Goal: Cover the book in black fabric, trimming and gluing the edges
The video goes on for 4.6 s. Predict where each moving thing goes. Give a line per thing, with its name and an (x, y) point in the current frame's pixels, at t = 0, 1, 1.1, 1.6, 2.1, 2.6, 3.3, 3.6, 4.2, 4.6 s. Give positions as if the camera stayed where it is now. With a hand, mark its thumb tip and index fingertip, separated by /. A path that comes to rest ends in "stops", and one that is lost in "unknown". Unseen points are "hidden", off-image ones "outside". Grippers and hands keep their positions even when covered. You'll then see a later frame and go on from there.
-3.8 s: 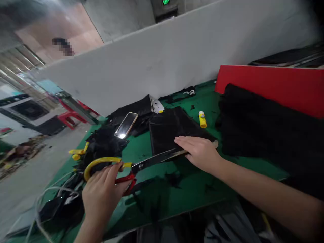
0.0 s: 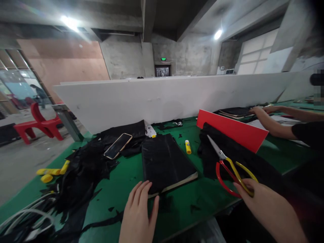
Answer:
scissors with red and yellow handles: (224, 158) (212, 155) stops
book covered in black fabric: (166, 163) (165, 159) (165, 160) (164, 158) (143, 164) (162, 155) (143, 164) (141, 167) (139, 170) (139, 170)
left hand: (156, 197)/(154, 184) (172, 184)/(168, 177) (179, 180)/(175, 173) (154, 162)/(153, 162) (130, 169)/(127, 173) (161, 166)/(162, 166) (113, 177)/(111, 180) (129, 198)/(126, 199) (146, 211)/(147, 203) (136, 213)/(139, 215)
right hand: (238, 184)/(241, 189) (198, 161)/(190, 159) (195, 158)/(189, 154) (193, 162)/(190, 154) (182, 169)/(181, 158) (181, 150)/(184, 158) (191, 164)/(196, 172) (192, 166)/(196, 174) (195, 165)/(197, 170) (201, 163)/(204, 167)

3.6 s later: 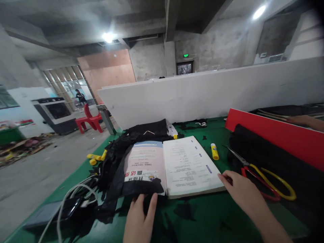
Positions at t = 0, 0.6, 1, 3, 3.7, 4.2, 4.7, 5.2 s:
scissors with red and yellow handles: (250, 166) (250, 166) (250, 166) (259, 159) (223, 198) (196, 229) (185, 222) (183, 220)
book covered in black fabric: (165, 167) (164, 171) (164, 171) (160, 172) (155, 175) (154, 175) stops
left hand: (153, 195)/(149, 194) (169, 213)/(169, 204) (159, 212)/(162, 214) (164, 197)/(167, 195) stops
right hand: (220, 175)/(225, 185) (224, 174)/(226, 180) (233, 174)/(236, 178) (251, 173)/(267, 161) unknown

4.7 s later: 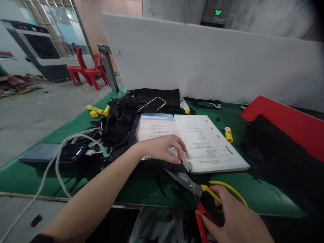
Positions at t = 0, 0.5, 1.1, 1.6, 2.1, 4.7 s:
scissors with red and yellow handles: (196, 189) (194, 187) (195, 188) (196, 186) (191, 181) (311, 197)
book covered in black fabric: (180, 142) (180, 141) (179, 143) (179, 143) (179, 143) (190, 143)
left hand: (181, 164)/(182, 163) (181, 164)/(183, 164) (180, 163)/(182, 163) (179, 164)/(181, 164) (180, 162)/(183, 162) (227, 170)/(218, 163)
right hand: (209, 208)/(209, 192) (206, 206)/(207, 191) (210, 205)/(210, 198) (210, 202)/(208, 186) (202, 195)/(201, 180) (298, 208)/(306, 207)

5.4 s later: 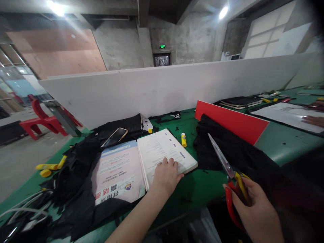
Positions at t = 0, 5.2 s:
scissors with red and yellow handles: (231, 174) (221, 170)
book covered in black fabric: (142, 165) (146, 171)
left hand: (182, 174)/(176, 167) (159, 205)/(164, 210)
right hand: (228, 188)/(236, 179) (227, 183)/(228, 162)

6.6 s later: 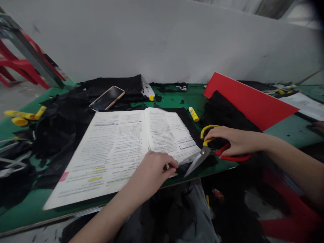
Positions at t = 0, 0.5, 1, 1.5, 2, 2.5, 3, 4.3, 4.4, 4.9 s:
scissors with red and yellow handles: (208, 151) (207, 153) (207, 154) (207, 155) (208, 155) (209, 155) (215, 143) (226, 153) (223, 153) (212, 148)
small black fabric scrap: hidden hidden hidden hidden hidden (167, 164) (144, 145) (133, 139) stops
left hand: (174, 169)/(179, 171) (176, 168)/(180, 170) (175, 167)/(179, 170) (174, 165)/(178, 169) (173, 166)/(178, 170) (172, 164)/(177, 168) (150, 143)/(153, 143) (185, 171)/(187, 174) (185, 171)/(187, 174) (182, 173)/(185, 177)
right hand: (221, 154)/(206, 141) (219, 156)/(204, 144) (220, 157)/(206, 146) (220, 158)/(207, 147) (220, 156)/(208, 147) (221, 156)/(210, 149) (222, 151)/(216, 139) (234, 161)/(226, 143) (233, 160)/(223, 142) (223, 153)/(210, 140)

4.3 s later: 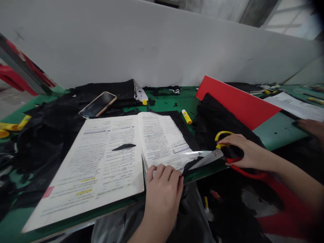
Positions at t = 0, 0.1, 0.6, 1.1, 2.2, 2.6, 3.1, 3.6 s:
scissors with red and yellow handles: (219, 154) (216, 154) (206, 150) stops
left hand: (179, 176)/(181, 179) (178, 176)/(181, 179) (176, 179)/(179, 182) (173, 179)/(176, 185) (173, 180)/(176, 188) stops
right hand: (227, 162)/(218, 144) (226, 161)/(215, 143) (216, 154)/(204, 142) (214, 155)/(203, 146) (217, 153)/(207, 148) (217, 152)/(206, 148) stops

